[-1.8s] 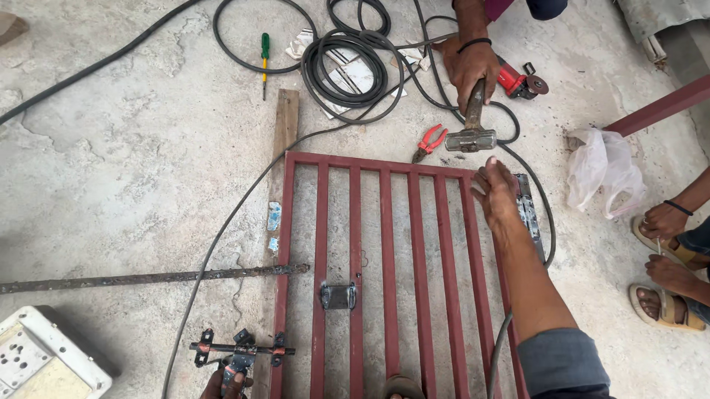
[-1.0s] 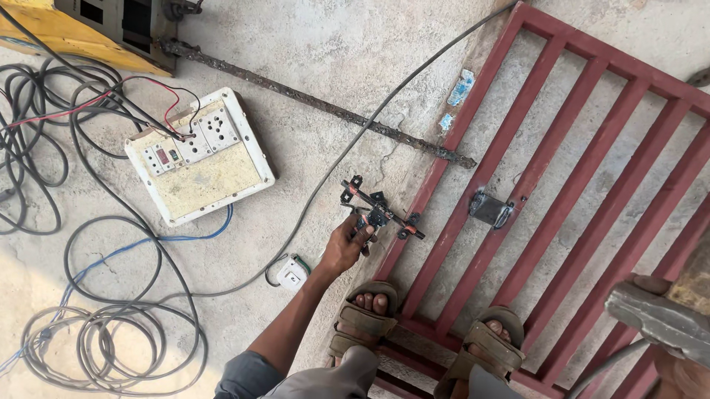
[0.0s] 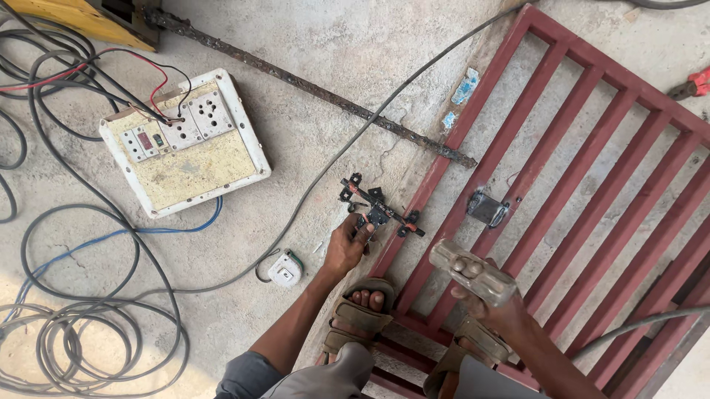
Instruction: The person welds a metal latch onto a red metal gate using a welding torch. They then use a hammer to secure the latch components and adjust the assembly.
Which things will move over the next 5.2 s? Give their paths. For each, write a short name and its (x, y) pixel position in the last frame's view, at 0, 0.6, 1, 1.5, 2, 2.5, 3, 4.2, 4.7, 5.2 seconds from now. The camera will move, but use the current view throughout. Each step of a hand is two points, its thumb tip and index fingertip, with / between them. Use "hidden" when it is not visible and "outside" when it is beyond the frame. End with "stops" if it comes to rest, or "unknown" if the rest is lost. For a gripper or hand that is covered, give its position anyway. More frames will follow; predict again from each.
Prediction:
wooden-handled hammer: (474, 277) (452, 240) (469, 229) (484, 240) (488, 258) (485, 273) (477, 265) (458, 265) (456, 246) (442, 230)
sliding latch bolt with hasp: (379, 211) (377, 205) (380, 206) (400, 243) (343, 245) (331, 246) stops
black U-shaped latch bracket: (351, 186) (351, 182) (350, 182) (387, 182) (387, 182) (393, 193) (395, 213) (397, 208) stops
left hand: (372, 224)/(367, 227) (375, 220)/(367, 223) (374, 219)/(371, 217) (368, 263)/(394, 243) (328, 234)/(341, 221) (386, 199)/(391, 197) (402, 221)/(395, 210) (388, 217)/(385, 204) (391, 204)/(386, 215) (397, 201)/(389, 213)
right hand: (463, 279)/(462, 269) (447, 259)/(463, 249) (462, 243)/(473, 256) (478, 257)/(480, 274) (485, 271)/(484, 287) (484, 288)/(485, 295) (478, 281)/(471, 300) (458, 282)/(456, 294) (459, 266)/(461, 271) (440, 249)/(455, 244)

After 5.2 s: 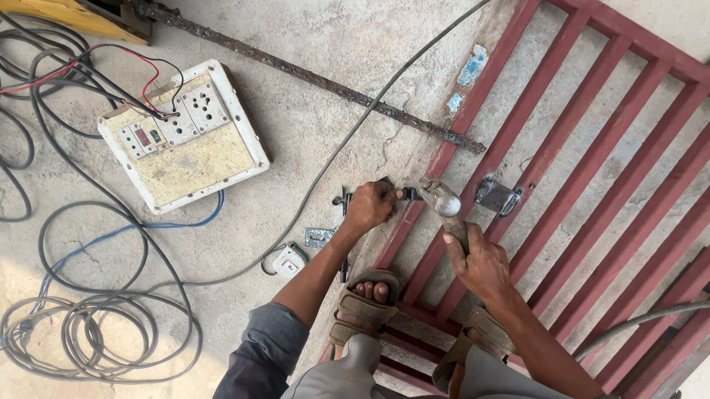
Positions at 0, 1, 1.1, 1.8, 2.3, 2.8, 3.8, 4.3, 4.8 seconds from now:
wooden-handled hammer: (450, 218) (474, 216) (481, 229) (487, 251) (484, 253) (479, 254) (438, 221) (447, 216) (449, 208)
black U-shaped latch bracket: (405, 194) (410, 191) (396, 182) (415, 200) (415, 196) (417, 194) (402, 193) (406, 191) (412, 192)
left hand: (402, 189)/(395, 202) (401, 187)/(395, 190) (394, 188)/(391, 191) (412, 191)/(394, 179) (405, 199)/(412, 190) (416, 212)/(409, 205) (402, 189)/(392, 194) (404, 186)/(394, 190) (404, 184)/(394, 186)
right hand: (449, 239)/(464, 233) (469, 237)/(481, 241) (478, 253)/(486, 258) (484, 273)/(493, 275) (482, 276)/(488, 278) (479, 278)/(486, 278) (447, 243)/(461, 240) (446, 238)/(461, 233) (450, 227)/(470, 222)

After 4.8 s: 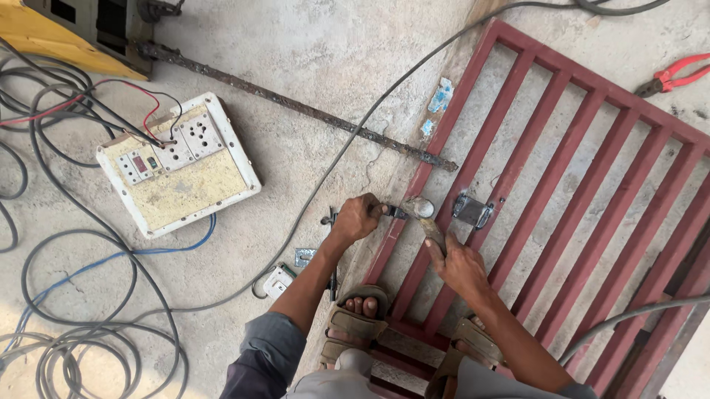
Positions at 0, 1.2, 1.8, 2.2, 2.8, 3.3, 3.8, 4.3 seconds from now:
wooden-handled hammer: (429, 226) (452, 250) (453, 254) (452, 256) (463, 266) (436, 257) (494, 275) (483, 287)
black U-shaped latch bracket: (394, 212) (386, 222) (384, 222) (399, 223) (398, 222) (398, 221) (400, 221) (419, 262)
left hand: (386, 205)/(377, 208) (391, 253)/(384, 241) (394, 248)/(391, 232) (390, 247)/(394, 233) (391, 232)/(384, 233) (392, 232)/(385, 236) (396, 233)/(393, 218) (408, 263)/(413, 256)
right hand: (431, 243)/(449, 239) (451, 270)/(457, 280) (453, 273)/(458, 283) (454, 276)/(457, 288) (462, 294)/(462, 289) (438, 279)/(446, 263) (500, 287)/(492, 309) (448, 290)/(455, 258)

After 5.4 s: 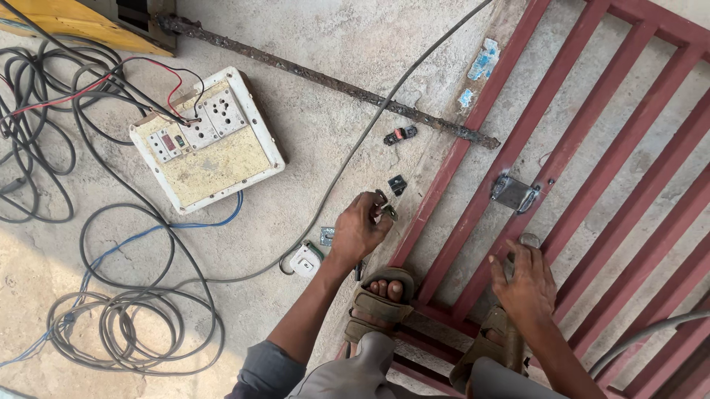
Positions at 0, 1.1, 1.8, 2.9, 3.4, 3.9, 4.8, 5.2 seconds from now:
wooden-handled hammer: (520, 266) (507, 257) (477, 244) (512, 255) (474, 231) (484, 229) (461, 221) (467, 232)
black U-shaped latch bracket: (385, 207) (438, 201) (439, 199) (447, 190) (428, 199) (431, 199) (423, 195) (426, 197)
left hand: (383, 216)/(378, 202) (423, 208)/(427, 202) (429, 210)/(419, 217) (440, 200)/(442, 180) (421, 212)/(423, 194) (427, 212)/(428, 192) (421, 197)/(411, 200) (420, 194)/(409, 204)
right hand: (489, 259)/(509, 237) (503, 281)/(515, 263) (467, 251)/(476, 238) (511, 267)/(510, 276) (474, 247)/(479, 249) (481, 250)/(487, 237) (460, 236)/(477, 232) (463, 247)/(475, 242)

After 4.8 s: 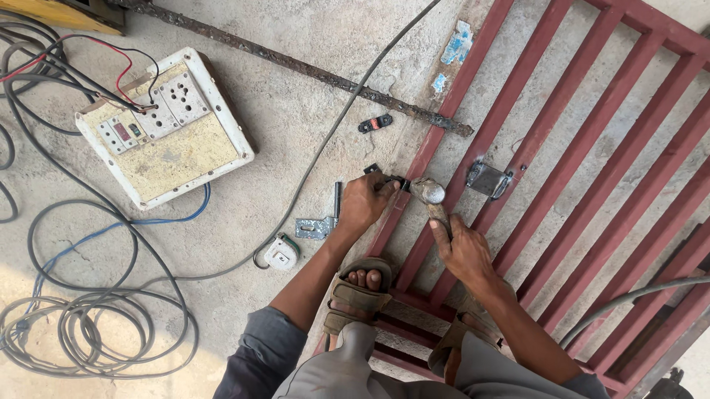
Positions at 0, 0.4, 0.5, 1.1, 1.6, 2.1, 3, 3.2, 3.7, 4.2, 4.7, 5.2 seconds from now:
wooden-handled hammer: (436, 208) (442, 219) (429, 209) (453, 221) (438, 198) (434, 204) (478, 225) (470, 228) (469, 228) (558, 3) outside outside
black U-shaped latch bracket: (398, 183) (401, 185) (395, 180) (404, 185) (403, 181) (396, 176) (396, 179) (391, 183) (400, 182) (413, 183) (421, 191) (422, 194)
left hand: (396, 185)/(386, 188) (395, 182)/(385, 192) (392, 181)/(385, 182) (396, 179)/(381, 194) (399, 176)/(384, 187) (400, 174)/(385, 184) (404, 174)/(399, 153) (391, 192)/(378, 185) (389, 188)/(388, 187) (401, 185)/(401, 185) (411, 196)/(410, 191) (406, 198)/(410, 195)
right hand: (435, 224)/(452, 219) (438, 234)/(450, 229) (430, 225)/(447, 224) (447, 236)/(457, 224) (436, 218)/(456, 219) (430, 218)/(447, 214) (478, 241)/(478, 257) (471, 245)/(473, 256) (469, 247)/(473, 256) (560, 125)/(604, 88) outside outside

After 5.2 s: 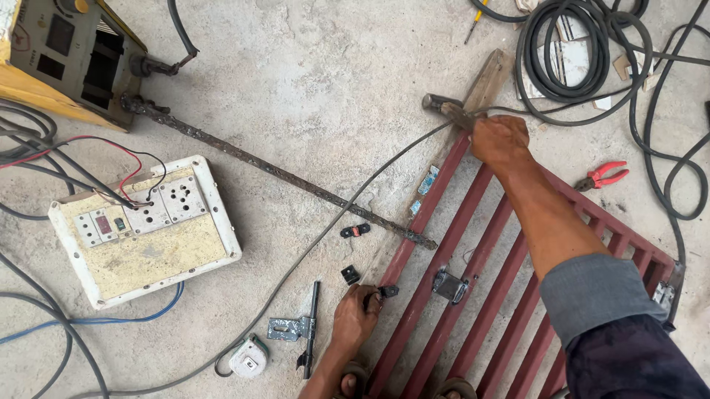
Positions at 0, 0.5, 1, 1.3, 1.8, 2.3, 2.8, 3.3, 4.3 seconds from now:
wooden-handled hammer: (456, 114) (512, 174) (414, 309) (392, 301) (397, 297) (417, 303) (432, 332) (471, 370) (440, 363)
black U-shaped latch bracket: (386, 293) (380, 287) (369, 283) (363, 277) (365, 275) (368, 277) (371, 281) (375, 300) (445, 346)
left hand: (372, 297)/(374, 293) (375, 276)/(369, 279) (361, 278)/(356, 272) (362, 272)/(356, 268) (365, 270)/(355, 267) (365, 269)/(356, 269) (365, 293)/(364, 288) (368, 311)/(364, 306) (284, 328)/(294, 305)
right hand: (466, 137)/(476, 119) (525, 254)/(535, 250) (431, 365)/(437, 369) (415, 346)/(428, 347) (421, 348)/(434, 339) (430, 349)/(441, 340) (448, 381)/outside outside (448, 353)/(440, 341)

